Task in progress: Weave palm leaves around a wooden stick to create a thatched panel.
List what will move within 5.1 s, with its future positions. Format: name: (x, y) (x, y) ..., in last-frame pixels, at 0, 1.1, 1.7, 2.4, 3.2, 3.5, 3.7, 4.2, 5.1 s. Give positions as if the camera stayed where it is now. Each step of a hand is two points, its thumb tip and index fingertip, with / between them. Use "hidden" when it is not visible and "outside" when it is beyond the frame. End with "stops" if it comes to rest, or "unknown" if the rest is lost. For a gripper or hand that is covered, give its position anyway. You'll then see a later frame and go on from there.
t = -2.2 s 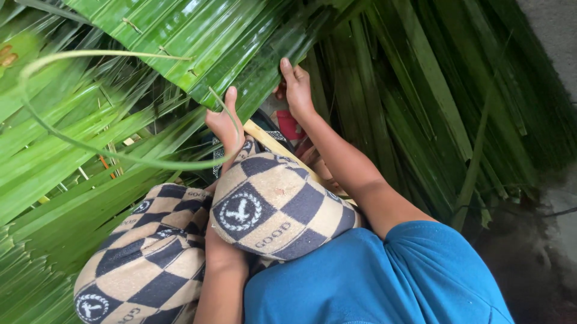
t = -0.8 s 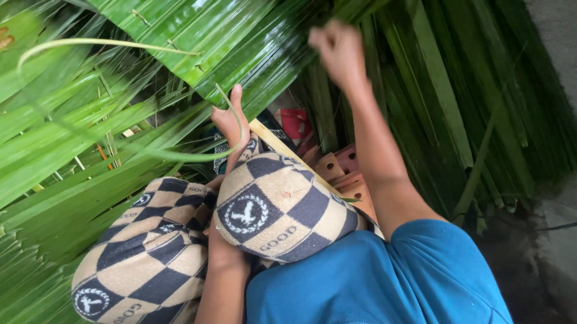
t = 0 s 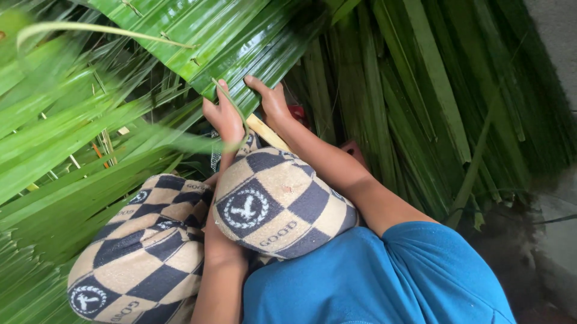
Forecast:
thatched palm leaf panel on a wooden stick: (225, 40) (226, 35) (225, 37) (224, 45) (221, 50) (221, 51) (222, 50) (219, 51) (217, 54)
left hand: (225, 81)/(218, 79) (218, 79)/(220, 101) (218, 80)/(219, 102) (220, 92)/(214, 91) (187, 80)/(180, 83) (206, 89)/(200, 88) (209, 95)/(204, 93) (237, 112)/(229, 107) (212, 101)/(213, 105)
right hand: (244, 73)/(252, 72) (334, 20)/(332, 30) (338, 47)/(342, 44) (248, 80)/(256, 81) (250, 82)/(257, 80) (243, 73)/(251, 75) (242, 76)/(251, 77) (236, 76)/(247, 76) (226, 88)/(239, 80)

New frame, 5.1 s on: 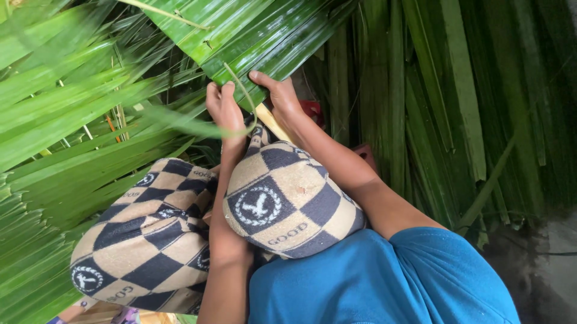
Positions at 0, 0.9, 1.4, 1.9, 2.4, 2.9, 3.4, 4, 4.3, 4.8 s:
left hand: (231, 84)/(231, 88) (227, 90)/(232, 97) (227, 90)/(228, 98) (227, 81)/(222, 83) (233, 73)/(216, 74) (231, 77)/(231, 78) (223, 87)/(234, 105) (214, 81)/(218, 100) (231, 86)/(219, 79) (223, 76)/(215, 77)
right hand: (247, 71)/(261, 65) (249, 72)/(253, 69) (254, 56)/(262, 60) (247, 67)/(261, 63) (252, 72)/(266, 65) (248, 57)/(257, 47) (261, 58)/(280, 59) (257, 61)/(269, 54) (259, 61)/(274, 51) (258, 61)/(272, 48)

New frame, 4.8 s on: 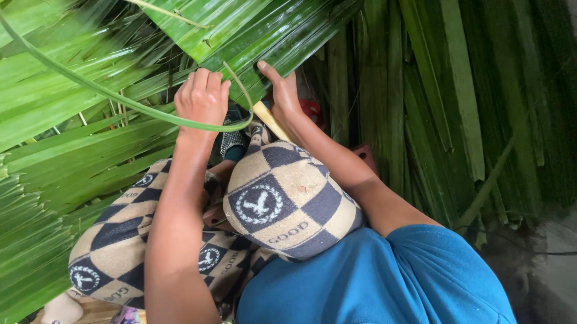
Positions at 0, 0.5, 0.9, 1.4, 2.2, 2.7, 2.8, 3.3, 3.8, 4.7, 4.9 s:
thatched palm leaf panel on a wooden stick: (242, 32) (242, 33) (240, 29) (236, 29) (253, 27) (234, 16) (221, 17) (158, 33) (217, 8) (216, 23) (204, 24)
left hand: (225, 80)/(218, 80) (219, 81)/(222, 85) (228, 90)/(234, 97) (238, 92)/(241, 101) (229, 68)/(230, 63) (222, 74)/(226, 70) (215, 84)/(217, 81) (170, 107)/(182, 91) (210, 66)/(210, 71) (203, 73)/(209, 67) (199, 72)/(204, 66)
right hand: (260, 64)/(274, 52) (241, 83)/(252, 71) (243, 82)/(251, 72) (245, 62)/(245, 67) (263, 62)/(275, 52) (262, 53)/(272, 44) (266, 46)/(271, 37) (229, 45)/(230, 32) outside (282, 58)/(282, 52) (263, 48)/(255, 47)

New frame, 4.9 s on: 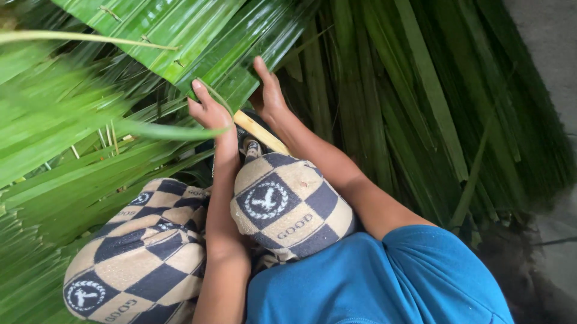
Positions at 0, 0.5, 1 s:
thatched palm leaf panel on a wooden stick: (200, 40) (207, 41) (222, 44)
left hand: (196, 83)/(199, 79) (194, 80)/(196, 80) (227, 70)/(205, 66)
right hand: (255, 59)/(247, 61) (232, 56)/(239, 58) (247, 73)/(255, 75)

